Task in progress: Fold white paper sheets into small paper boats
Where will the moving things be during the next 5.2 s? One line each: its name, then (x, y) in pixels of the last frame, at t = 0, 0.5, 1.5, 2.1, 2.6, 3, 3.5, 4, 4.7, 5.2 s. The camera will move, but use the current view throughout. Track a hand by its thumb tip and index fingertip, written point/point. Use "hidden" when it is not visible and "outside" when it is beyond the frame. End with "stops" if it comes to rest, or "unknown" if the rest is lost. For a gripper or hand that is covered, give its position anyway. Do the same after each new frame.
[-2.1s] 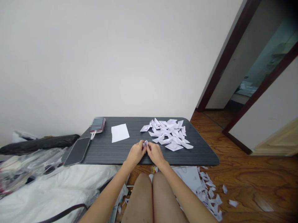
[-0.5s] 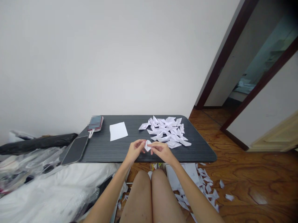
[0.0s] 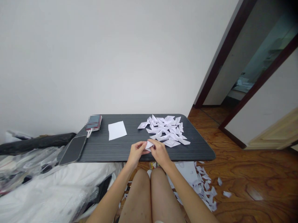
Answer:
left hand: (147, 143)/(150, 143) (147, 143)/(148, 143) (152, 147)/(153, 150) (154, 149)/(154, 154) (147, 145)/(150, 154) (148, 145)/(150, 140) (146, 143)/(148, 138) (146, 149)/(151, 145) (146, 149)/(149, 147) (146, 146)/(147, 145)
right hand: (151, 145)/(147, 140) (149, 144)/(144, 141) (150, 144)/(150, 144) (150, 141)/(150, 145) (150, 142)/(149, 146) (149, 142)/(147, 142) (150, 140)/(147, 142) (152, 141)/(149, 142) (151, 149)/(148, 149) (150, 145)/(151, 147)

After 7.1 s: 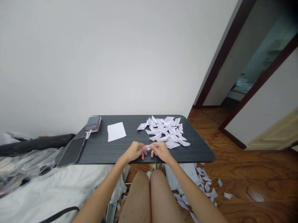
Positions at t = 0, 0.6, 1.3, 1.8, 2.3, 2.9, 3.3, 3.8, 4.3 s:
small white paper boat: (148, 147) (146, 145) (142, 143) (141, 140) (154, 131) hidden hidden hidden hidden
white paper sheet: (116, 131) (116, 131) (116, 131) (116, 131) (116, 131) (120, 140) (124, 140) (127, 136) (139, 124)
left hand: (148, 148)/(147, 154) (140, 144)/(142, 144) (137, 144)/(139, 143) (135, 142)/(138, 138) (123, 139)/(121, 133) (128, 148)/(125, 148) (130, 148)/(131, 148) (129, 123)/(132, 126) (140, 115)/(141, 117)
right hand: (149, 147)/(148, 150) (153, 145)/(148, 142) (145, 145)/(140, 142) (145, 140)/(140, 141) (152, 131)/(150, 127) (137, 147)/(133, 144) (138, 146)/(132, 143) (139, 131)/(139, 130) (146, 120)/(144, 119)

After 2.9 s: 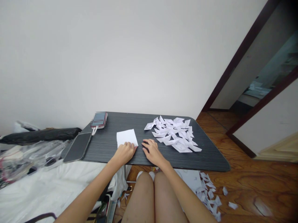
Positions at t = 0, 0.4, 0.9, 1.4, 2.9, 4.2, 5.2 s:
white paper sheet: (127, 139) (132, 139) (137, 136) (149, 123) (155, 123) (150, 121) (151, 118)
left hand: (135, 148)/(132, 148) (138, 148)/(138, 148) (139, 122)/(142, 125) (150, 115)/(151, 117) (152, 117)/(152, 116) (144, 113)/(143, 112) (147, 116)/(149, 112)
right hand: (145, 148)/(140, 145) (146, 147)/(140, 143) (149, 132)/(148, 130) (157, 120)/(154, 119) (157, 119)/(157, 119) (153, 125)/(156, 128) (156, 121)/(155, 124)

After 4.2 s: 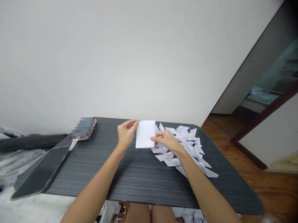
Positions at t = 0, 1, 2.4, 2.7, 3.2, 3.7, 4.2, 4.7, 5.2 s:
white paper sheet: (146, 134) (147, 130) (157, 127) (154, 132) (157, 135) (158, 135) (158, 134) (162, 147) (157, 145)
left hand: (138, 122)/(137, 121) (142, 128)/(145, 122) (146, 128)/(146, 132) (147, 130)/(147, 135) (149, 129)/(151, 136) (150, 131)/(152, 137) (153, 135)/(153, 138) (158, 144)/(154, 150) (155, 140)/(151, 146)
right hand: (151, 140)/(154, 144) (155, 133)/(153, 137) (157, 129)/(152, 129) (154, 134)/(151, 133) (159, 133)/(153, 129) (161, 135)/(156, 133) (163, 134)/(157, 134) (156, 136)/(154, 140) (155, 136)/(154, 141)

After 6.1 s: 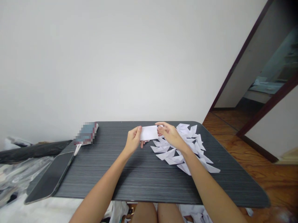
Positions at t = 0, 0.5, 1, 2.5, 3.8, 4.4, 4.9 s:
white paper sheet: (149, 133) (157, 134) (155, 129) (156, 133) (159, 141) stops
left hand: (142, 127)/(145, 134) (150, 136)/(153, 132) (149, 133)/(151, 132) (151, 135)/(150, 126) (153, 136)/(153, 143) (152, 135)/(154, 137) (154, 138)/(154, 138)
right hand: (158, 127)/(156, 126) (160, 127)/(157, 127) (156, 133)/(157, 131) (156, 134)/(160, 119) (158, 138)/(152, 135) (158, 138)/(153, 138) (158, 137)/(153, 133)

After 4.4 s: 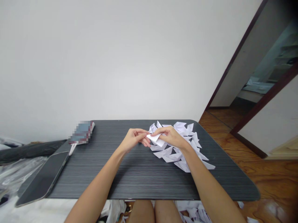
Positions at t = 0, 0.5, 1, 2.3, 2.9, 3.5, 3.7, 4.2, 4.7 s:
white paper sheet: (155, 139) (155, 139) (153, 139) (148, 136) (139, 158) (140, 159) (139, 159) (138, 159) (135, 159)
left hand: (149, 134)/(151, 135) (151, 136)/(152, 137) (150, 137)/(152, 140) (146, 131)/(145, 131) (138, 148)/(139, 147) (139, 165)/(141, 164) (138, 162)/(140, 163) (135, 156)/(138, 156) (131, 158)/(133, 153)
right hand: (155, 137)/(151, 136) (156, 136)/(150, 132) (152, 136)/(149, 137) (148, 135)/(148, 132) (142, 152)/(140, 149) (141, 160)/(141, 160) (141, 164)/(140, 162) (142, 156)/(141, 157) (141, 166)/(135, 161)

